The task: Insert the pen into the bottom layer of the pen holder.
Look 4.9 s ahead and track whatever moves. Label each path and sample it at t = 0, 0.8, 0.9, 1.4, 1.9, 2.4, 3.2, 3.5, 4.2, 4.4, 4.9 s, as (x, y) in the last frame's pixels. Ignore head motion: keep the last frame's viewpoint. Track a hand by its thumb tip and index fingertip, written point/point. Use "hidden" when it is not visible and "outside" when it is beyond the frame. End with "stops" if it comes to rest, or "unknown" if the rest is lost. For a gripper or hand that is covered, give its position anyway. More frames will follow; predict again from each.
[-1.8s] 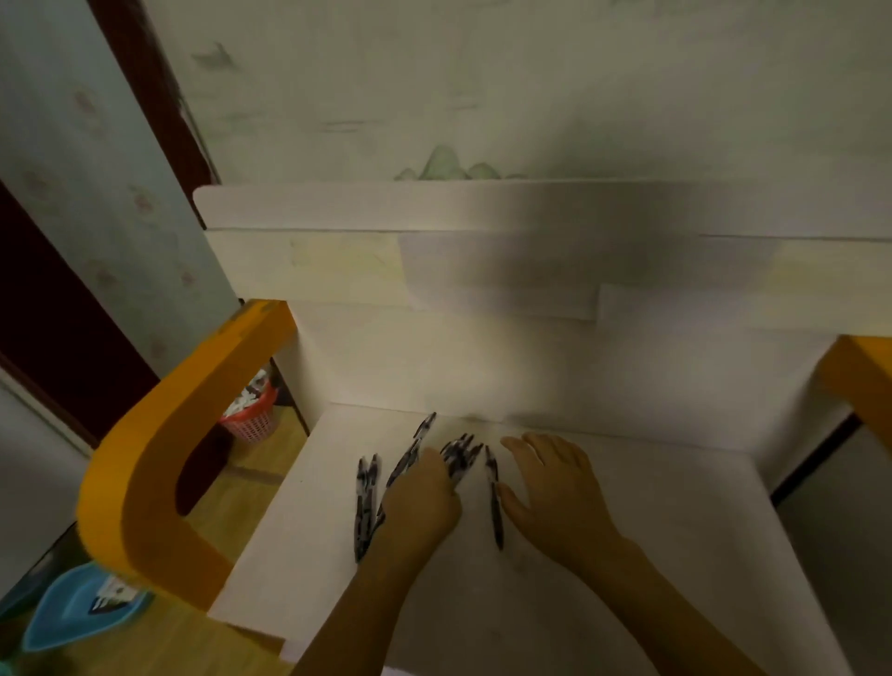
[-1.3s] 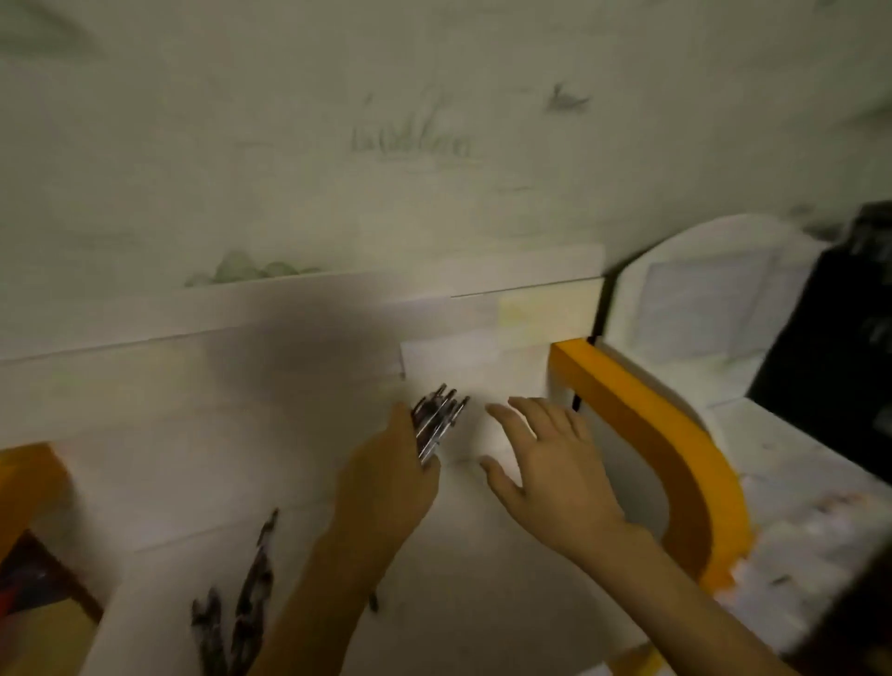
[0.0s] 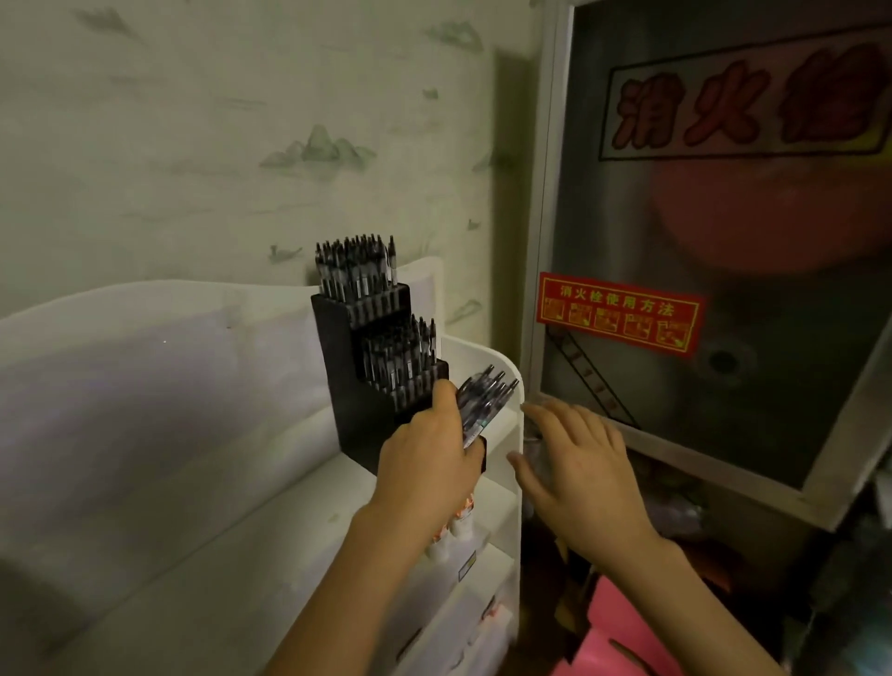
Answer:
bunch of black pens: (482, 401) (464, 364) (457, 367) (416, 381) (412, 384) (427, 392) (408, 397) (407, 402) (415, 404) (417, 410) (386, 435)
black pen: hidden (479, 362) (481, 347) (463, 382) (454, 413) hidden hidden hidden hidden hidden hidden
black pen: hidden hidden hidden hidden hidden (439, 374) (459, 389) (456, 397) hidden hidden hidden
left hand: (479, 418)/(458, 386) (475, 375)/(454, 364) (466, 382)/(443, 372) (426, 395)/(414, 390) (421, 396)/(408, 392) (437, 398)/(418, 387) (419, 403)/(401, 392) (417, 407)/(398, 399) (425, 412)/(407, 402) (428, 413)/(408, 401) (397, 435)/(381, 435)
right hand: (510, 454)/(524, 408) (492, 349)/(484, 347) (498, 333)/(487, 330) (467, 372)/(461, 372) (451, 406)/(448, 397) (446, 366)/(439, 357) (459, 375)/(453, 372) (456, 382)/(450, 380) (448, 384)/(446, 374) (431, 393)/(428, 387) (443, 358)/(437, 359)

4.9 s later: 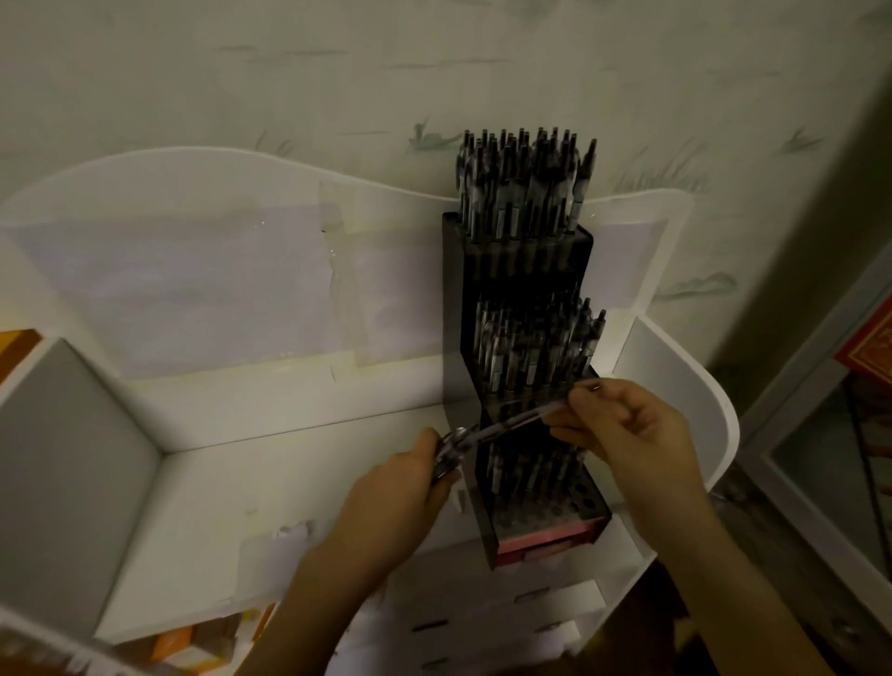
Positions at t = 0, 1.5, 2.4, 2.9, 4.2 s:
bunch of black pens: (449, 453) (473, 478) (456, 446) (462, 448) (455, 441)
black pen: hidden (490, 463) (535, 469) (523, 482) hidden
left hand: (461, 463)/(444, 448) (482, 489)/(484, 485) (456, 469)/(464, 452) (459, 469)/(471, 448) (455, 457)/(454, 454)
right hand: (578, 394)/(571, 387) (501, 464)/(492, 449) (540, 456)/(535, 439) (527, 478)/(534, 448) (556, 450)/(556, 436)

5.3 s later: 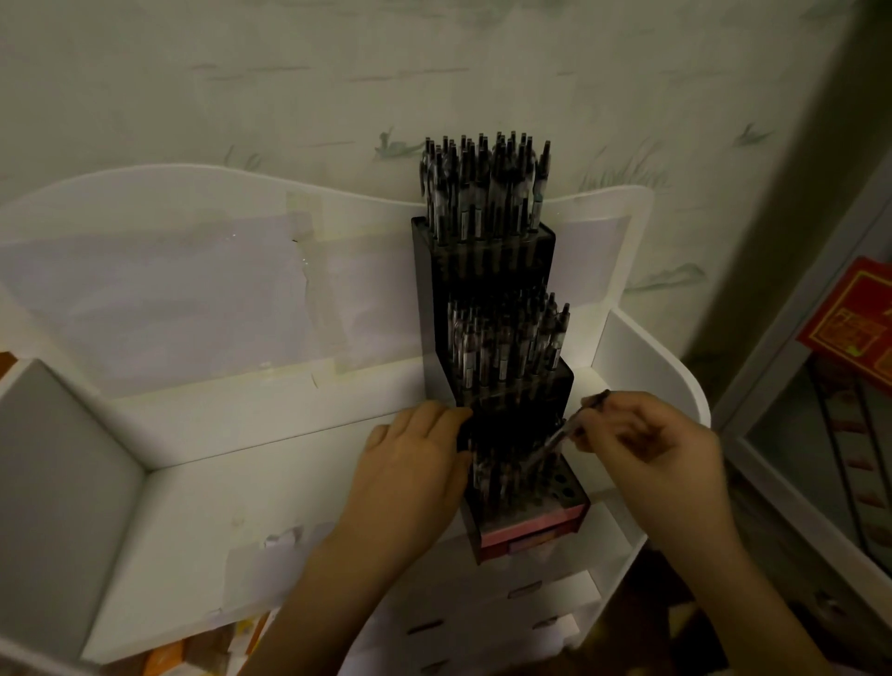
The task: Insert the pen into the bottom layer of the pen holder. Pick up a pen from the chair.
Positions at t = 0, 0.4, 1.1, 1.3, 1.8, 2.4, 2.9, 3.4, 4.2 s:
black pen: (563, 432) (551, 460) hidden hidden hidden hidden hidden hidden hidden
left hand: (465, 456)/(469, 411) (461, 460)/(457, 398) (466, 475)/(461, 414) (474, 472)/(469, 412) (375, 506)/(359, 436) outside unknown
right hand: (585, 422)/(584, 411) (555, 439)/(553, 426) (534, 471)/(540, 444) (532, 458)/(538, 416) (428, 490)/(421, 439) outside unknown

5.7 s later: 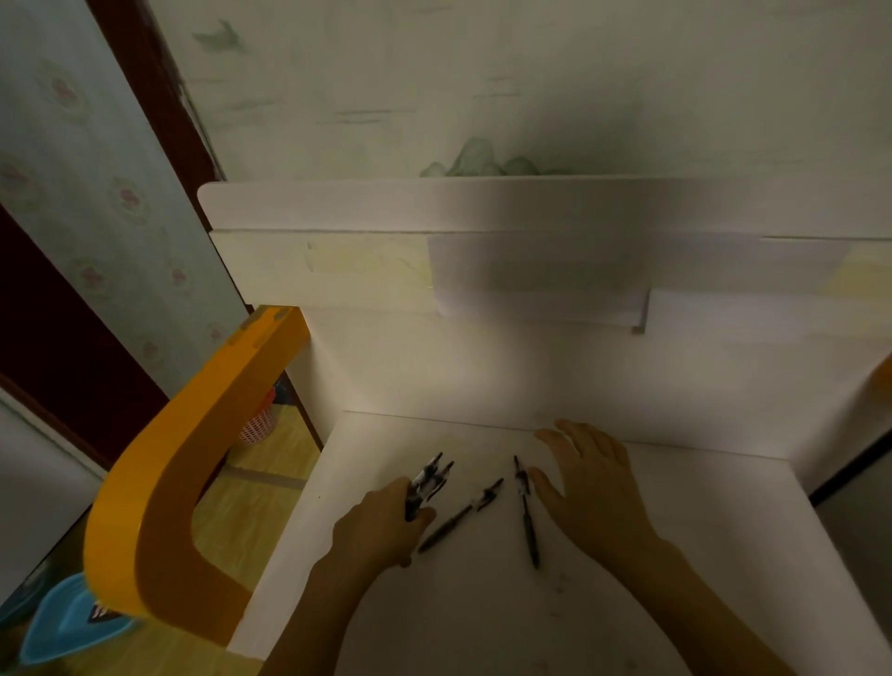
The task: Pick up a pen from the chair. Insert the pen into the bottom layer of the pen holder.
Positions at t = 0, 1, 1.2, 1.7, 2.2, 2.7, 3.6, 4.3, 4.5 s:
bunch of black pens: (425, 486) (511, 453) (521, 453) (545, 473) (747, 423) hidden hidden outside outside
black pen: (527, 512) (527, 512) (527, 524) (512, 537) hidden hidden hidden hidden hidden
left hand: (436, 504)/(420, 498) (518, 471)/(502, 483) (540, 483)/(517, 484) (555, 507)/(533, 502) (757, 466)/(735, 455) unknown
right hand: (537, 465)/(545, 440) (618, 491)/(628, 462) (630, 499)/(642, 469) (658, 514)/(678, 478) outside unknown

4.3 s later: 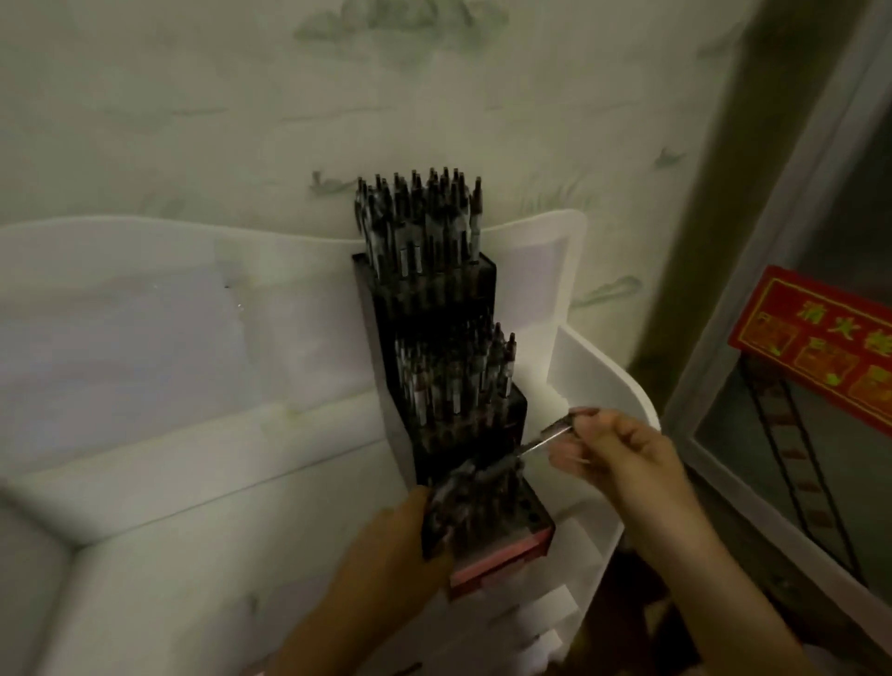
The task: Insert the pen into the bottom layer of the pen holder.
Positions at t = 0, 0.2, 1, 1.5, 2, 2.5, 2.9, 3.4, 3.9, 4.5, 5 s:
bunch of black pens: (450, 505) (417, 495) (437, 454) (468, 454) (489, 476) (470, 475) (448, 472) (435, 469) (455, 504) (394, 507) (384, 511)
black pen: (534, 445) (564, 435) (515, 483) hidden hidden hidden hidden hidden hidden hidden hidden
black pen: hidden hidden hidden hidden (503, 443) (548, 416) (542, 460) (525, 491) hidden hidden hidden
black pen: hidden hidden hidden hidden hidden hidden hidden hidden (458, 473) (485, 496) (453, 530)
left hand: (460, 538)/(445, 503) (428, 522)/(419, 509) (446, 483)/(439, 455) (477, 488)/(468, 453) (499, 504)/(491, 473) (481, 503)/(471, 478) (459, 499)/(451, 472) (445, 495)/(438, 469) (472, 527)/(463, 496) (413, 522)/(397, 511) (405, 529)/(390, 516)
right hand: (584, 423)/(565, 424) (599, 401)/(583, 393) (512, 482)/(510, 466) (510, 454)/(504, 433) (514, 442)/(501, 426) (593, 390)/(574, 382) (552, 445)/(550, 436) (528, 479)/(523, 466) (468, 461)/(460, 453) (495, 473)/(494, 473) (450, 525)/(448, 501)

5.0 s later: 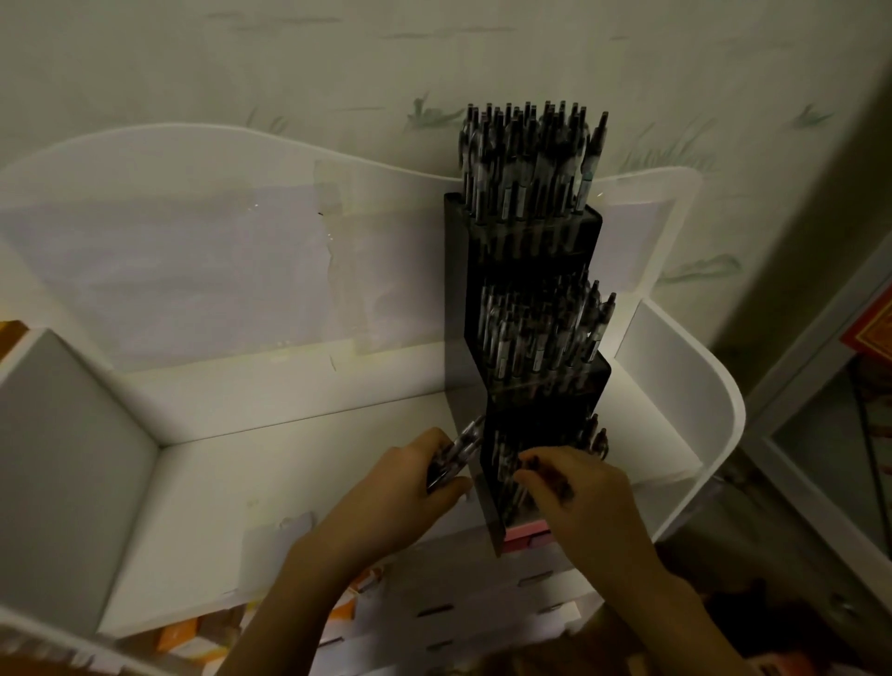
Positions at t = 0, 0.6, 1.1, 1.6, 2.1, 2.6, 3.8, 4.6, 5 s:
bunch of black pens: (454, 454) (459, 452) (477, 450) (495, 479) (459, 447) (461, 442) (474, 462) (475, 451) (478, 446)
black pen: hidden hidden hidden (528, 443) (573, 460) (535, 490) hidden hidden hidden
black pen: hidden hidden hidden hidden hidden hidden (606, 424) (565, 470) (559, 483)
left hand: (474, 475)/(460, 460) (476, 471)/(464, 457) (492, 471)/(479, 458) (508, 498)/(504, 477) (484, 456)/(477, 451) (483, 451)/(472, 443) (500, 457)/(501, 468) (479, 471)/(490, 451) (480, 452)/(506, 444)
right hand: (517, 479)/(517, 456) (505, 486)/(516, 479) (516, 476)/(531, 436) (558, 422)/(543, 422) (583, 449)/(583, 432) (532, 481)/(533, 472) (666, 405)/(650, 404) (568, 458)/(566, 444) (558, 482)/(561, 449)

